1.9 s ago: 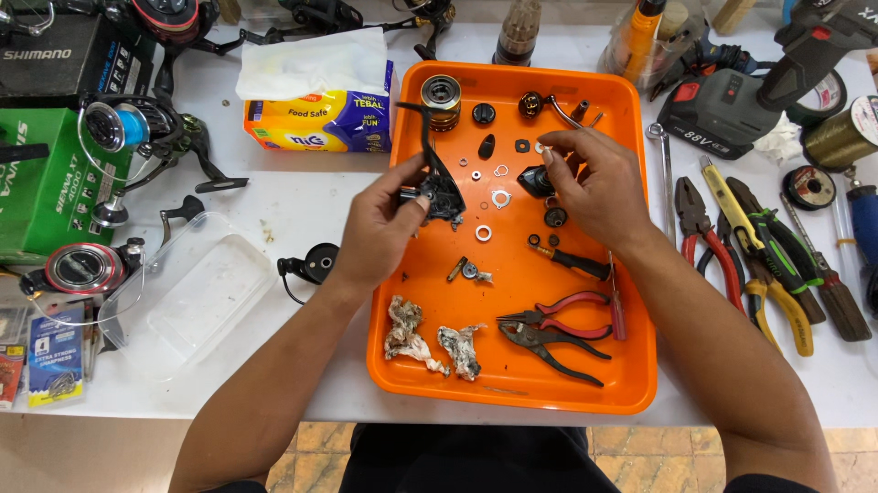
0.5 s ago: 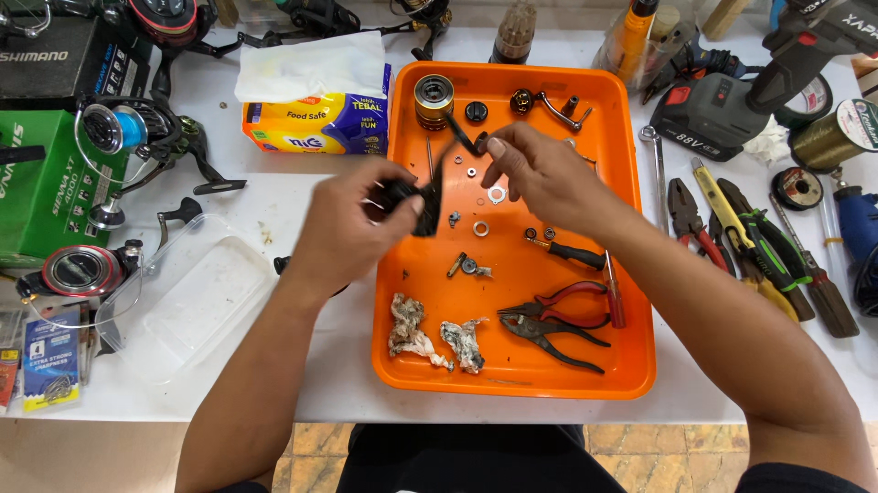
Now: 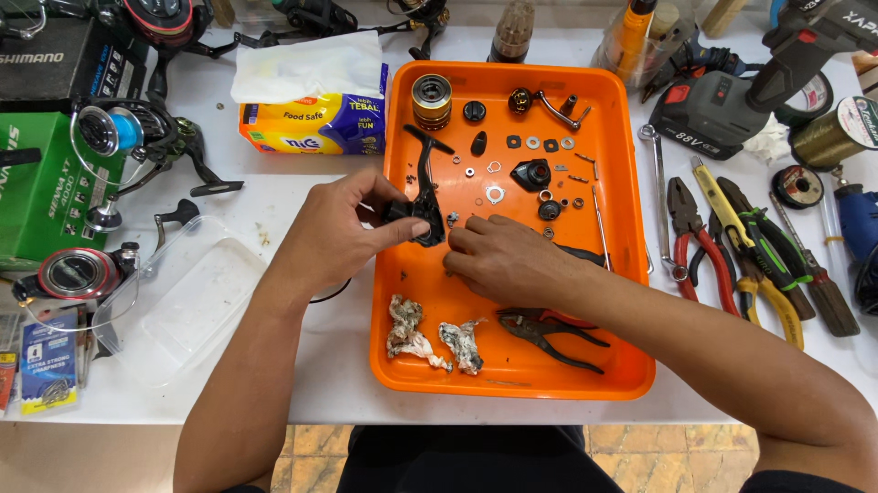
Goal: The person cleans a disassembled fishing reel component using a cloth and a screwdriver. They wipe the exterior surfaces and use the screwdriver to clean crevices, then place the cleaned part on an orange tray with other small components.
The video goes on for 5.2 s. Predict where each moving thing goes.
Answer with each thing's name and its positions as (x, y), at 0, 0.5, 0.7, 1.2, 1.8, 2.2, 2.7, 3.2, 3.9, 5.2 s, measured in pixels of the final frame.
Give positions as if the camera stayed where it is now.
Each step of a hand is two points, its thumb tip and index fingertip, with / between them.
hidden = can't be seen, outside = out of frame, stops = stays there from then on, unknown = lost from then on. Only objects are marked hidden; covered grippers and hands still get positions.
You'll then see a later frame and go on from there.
black reel body with foot: (424, 212) (425, 226) (425, 242) (449, 247) (453, 240) stops
black reel rotor with bail wire: (329, 292) (329, 292) (329, 292) (329, 292) (329, 292) (329, 292) (329, 292) (325, 260) (467, 234) (517, 202)
left hand: (425, 227)/(403, 206) (417, 251)/(405, 211) (413, 261)/(415, 205) (442, 258)/(445, 219) (447, 248)/(450, 211) (446, 242)/(450, 204) (355, 212)/(347, 182) (329, 283)/(322, 239) (462, 272)/(460, 206) (512, 261)/(488, 178)
right hand: (461, 269)/(450, 261) (472, 233)/(473, 218) (455, 226)/(454, 212) (486, 219)/(486, 206) (512, 223)/(509, 205) (505, 232)/(506, 214) (523, 196)/(512, 189) (516, 206)/(511, 187) (462, 282)/(476, 186) (484, 227)/(540, 186)

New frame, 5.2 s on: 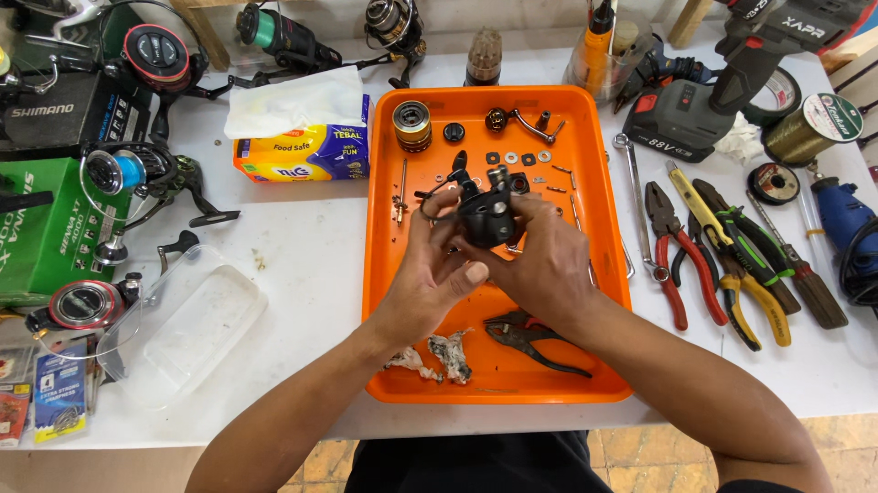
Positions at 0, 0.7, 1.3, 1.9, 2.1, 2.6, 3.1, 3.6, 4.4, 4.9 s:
black reel rotor with bail wire: (486, 216) (404, 205) (400, 236) (387, 242) (387, 251) (377, 266) (380, 270) (378, 272) (376, 252) (379, 250)
red-handled screwdriver: (577, 301) (577, 301) (577, 301) (577, 301) (575, 267) (461, 259) (415, 288) (413, 289) (420, 290) (416, 283)
left hand: (486, 272)/(461, 195) (410, 208)/(425, 182) (431, 249)/(439, 206) (428, 253)/(433, 221) (412, 252)/(431, 233) (342, 238)/(433, 242) (369, 229)/(430, 253) (376, 234)/(428, 249) (384, 246)/(431, 261) (383, 246)/(430, 265)
right hand: (463, 242)/(511, 200) (572, 135)/(527, 152) (577, 246)/(607, 253) (589, 230)/(605, 243) (580, 222)/(604, 234) (500, 266)/(494, 270) (461, 299)/(440, 283) (468, 295)/(441, 293) (466, 294)/(436, 300) (470, 293)/(442, 274)

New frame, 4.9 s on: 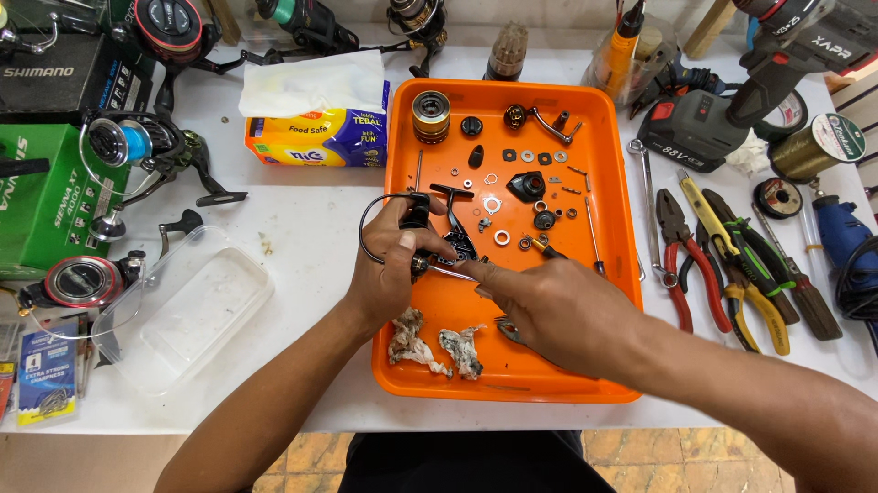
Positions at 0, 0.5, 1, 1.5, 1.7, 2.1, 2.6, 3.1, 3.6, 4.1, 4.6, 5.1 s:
black reel rotor with bail wire: (416, 240) (397, 240) (400, 243) (403, 245) stops
red-handled screwdriver: (460, 275) (463, 243) (480, 251) (494, 247) (493, 248) (493, 249) (494, 248) (497, 253) (501, 251) (523, 247) (523, 249) (509, 247)
left hand: (410, 236)/(453, 259) (376, 201)/(434, 232) (381, 199)/(442, 224) (387, 202)/(444, 216) (388, 202)/(443, 217) (391, 203)/(444, 226) (389, 204)/(442, 229) (390, 206)/(438, 231) (390, 203)/(438, 226) (397, 205)/(438, 204) (395, 207)/(442, 230) (390, 201)/(440, 227)
right hand: (495, 289)/(466, 268) (526, 271)/(488, 237) (515, 260)/(500, 241) (523, 253)/(505, 245) (528, 251)/(510, 246) (528, 249)/(507, 243) (528, 250)/(507, 242) (534, 255)/(518, 244) (548, 249)/(524, 217) (545, 251)/(546, 200) (583, 238)/(540, 211) (552, 244)/(544, 213)

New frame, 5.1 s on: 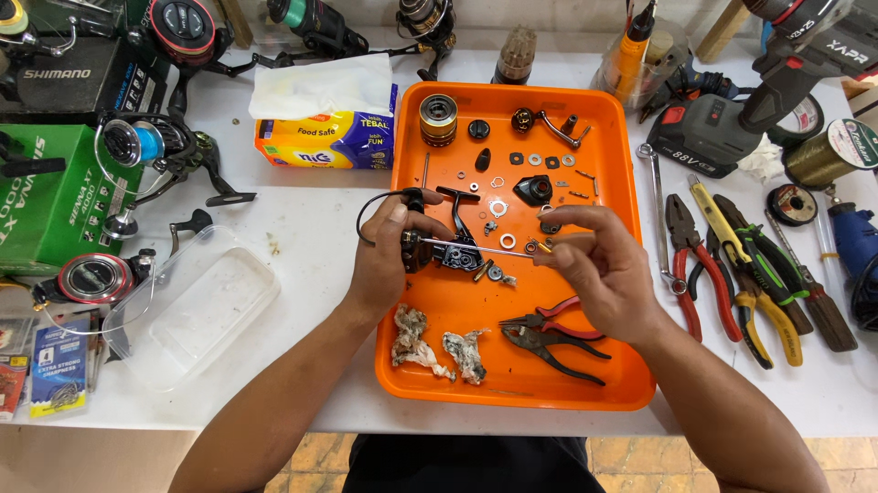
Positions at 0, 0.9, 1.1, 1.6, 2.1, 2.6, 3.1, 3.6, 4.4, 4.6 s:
black reel rotor with bail wire: (414, 249) (415, 249) (415, 249) (416, 249) (417, 246) (419, 246) (430, 247) stops
red-handled screwdriver: (514, 253) (524, 249) (525, 246) (525, 243) (530, 243) (523, 244) (503, 262) (491, 267) stops
left hand: (398, 205)/(447, 232) (402, 209)/(441, 208) (401, 208)/(440, 206) (405, 208)/(440, 209) (405, 206)/(446, 229) (412, 212)/(449, 229) (423, 220)/(454, 229) (432, 220)/(459, 230) stops
right hand: (558, 252)/(551, 220) (551, 246)/(547, 204) (569, 246)/(540, 207) (564, 231)/(541, 202) (543, 250)/(548, 190) (559, 240)/(530, 216) (532, 271)/(503, 261) (511, 268)/(483, 266) (498, 266)/(484, 253) (500, 255)/(477, 244)

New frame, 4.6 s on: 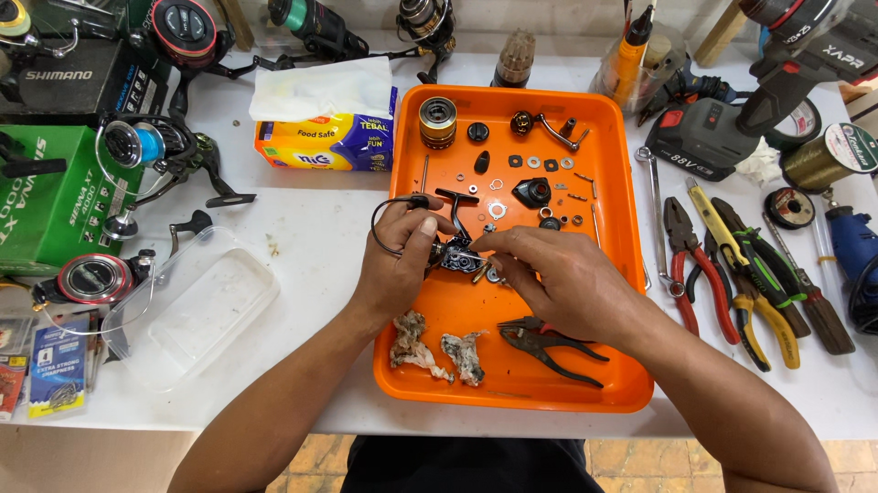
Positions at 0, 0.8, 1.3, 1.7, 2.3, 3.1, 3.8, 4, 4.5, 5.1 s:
black reel rotor with bail wire: (432, 249) (433, 250) (434, 250) (430, 250) (432, 250) (434, 249) (435, 251) (436, 250) (435, 250) (352, 215)
red-handled screwdriver: (487, 264) (474, 255) hidden hidden hidden hidden (479, 236) (480, 236) (483, 239) (426, 221)
left hand: (428, 217)/(453, 228) (429, 215)/(454, 226) (429, 218)/(454, 227) (423, 216)/(451, 228) (427, 219)/(453, 229) (427, 220)/(453, 230) (430, 218)/(453, 226) (431, 219)/(454, 226) (430, 219)/(453, 226) (309, 184)/(370, 178)
right hand: (496, 255)/(474, 244) (487, 253)/(463, 239) (485, 256)/(457, 250) (486, 257)/(454, 252) (480, 249)/(458, 238) (478, 253)/(458, 246) (456, 251)/(450, 249) (458, 258)/(454, 252) (461, 257)/(453, 246) (434, 243)/(434, 233)

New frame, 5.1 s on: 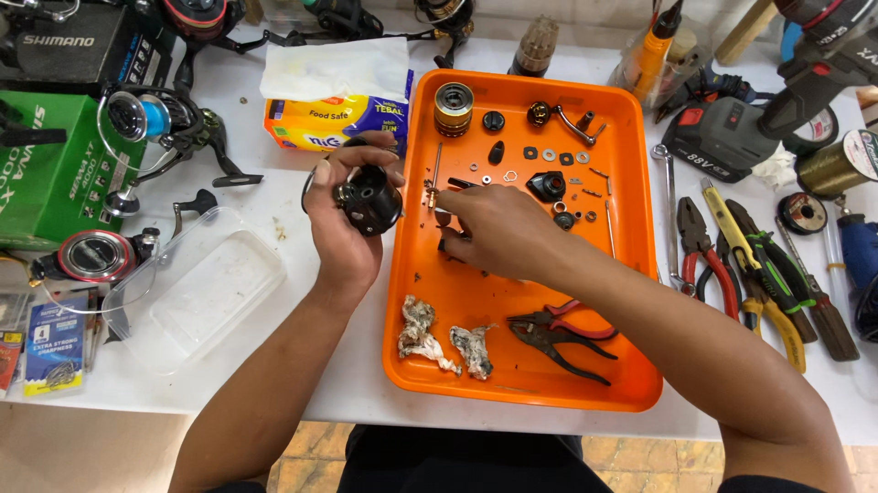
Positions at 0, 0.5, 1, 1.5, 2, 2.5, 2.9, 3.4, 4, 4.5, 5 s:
black reel rotor with bail wire: (369, 200) (355, 198) (361, 201) (387, 211) (396, 216) (432, 229) (454, 269) (464, 278) (466, 260) stops
red-handled screwdriver: (442, 210) (509, 224) (508, 224) (498, 232) (506, 239) (525, 267) (539, 287) (531, 319) stops
left hand: (327, 166)/(389, 162) (310, 170)/(373, 157) (317, 171)/(380, 163) (345, 174)/(413, 181) (354, 177)/(422, 189) (416, 228)/(458, 199) (413, 258)/(497, 258) (460, 309)/(502, 266) (509, 308)/(494, 254) (505, 284)/(494, 252) (511, 286)/(497, 250)
right hand: (448, 232)/(448, 222) (429, 241)/(424, 237) (427, 247)/(423, 242) (480, 237)/(481, 232) (493, 255)/(492, 241) (524, 285)/(518, 272) (545, 292)/(540, 283) (534, 281)/(533, 271) (500, 267)/(490, 256) (501, 265)/(490, 256) (503, 259)/(487, 251)

